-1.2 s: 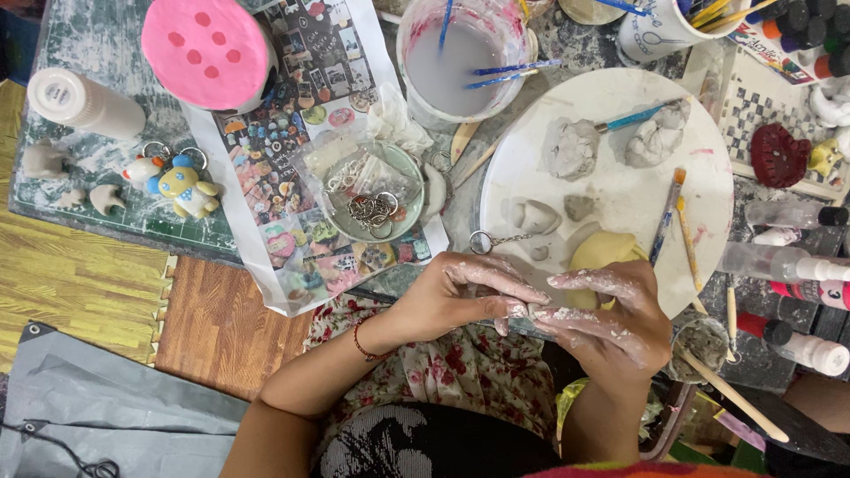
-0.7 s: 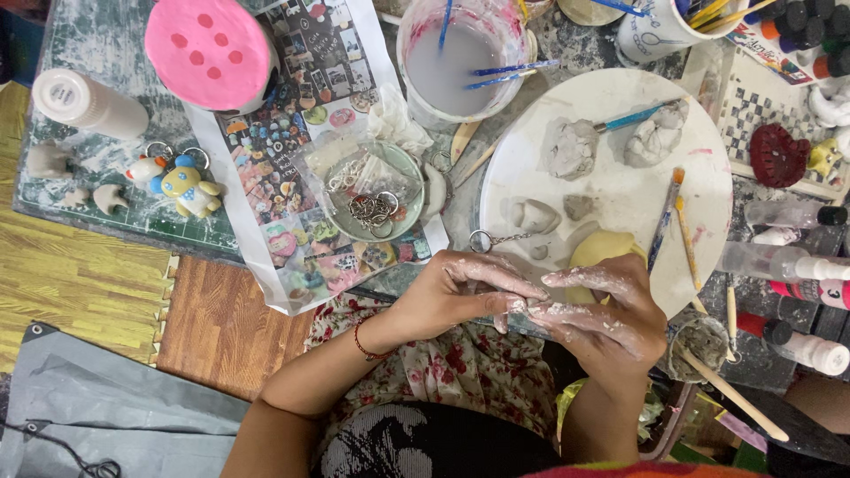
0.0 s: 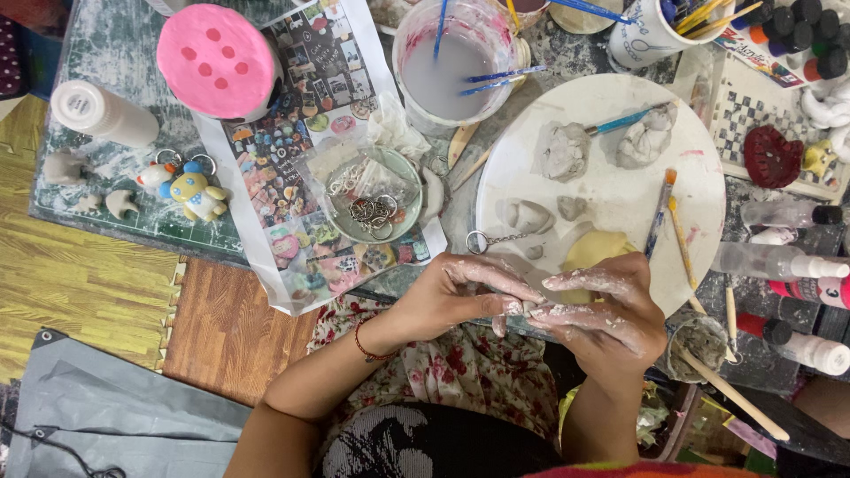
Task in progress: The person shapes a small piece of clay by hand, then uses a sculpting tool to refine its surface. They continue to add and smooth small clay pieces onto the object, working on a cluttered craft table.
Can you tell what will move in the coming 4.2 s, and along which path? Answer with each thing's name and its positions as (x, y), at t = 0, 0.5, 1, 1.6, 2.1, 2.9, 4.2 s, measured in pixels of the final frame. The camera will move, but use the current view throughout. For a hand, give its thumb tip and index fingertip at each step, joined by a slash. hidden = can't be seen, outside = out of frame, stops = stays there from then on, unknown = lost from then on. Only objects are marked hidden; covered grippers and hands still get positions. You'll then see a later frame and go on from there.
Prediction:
small gray clay piece: (527, 307) (532, 309) (539, 298) (529, 295) (553, 285) (541, 270) (544, 267)
yellow sculpting tool: (683, 244) (683, 244) (683, 244) (683, 244) (686, 244) (600, 332) (571, 335)
left hand: (508, 307)/(531, 292) (511, 312)/(531, 295) (517, 308)/(537, 284) (524, 315)/(534, 288) (549, 301)/(562, 273) (535, 275)/(535, 262) (533, 278)/(536, 259)
right hand: (528, 325)/(548, 302) (535, 344)/(569, 304) (603, 302)/(620, 295) (686, 286)/(696, 279) (682, 256)/(698, 261) (599, 358)/(592, 340) (559, 332)/(573, 331)

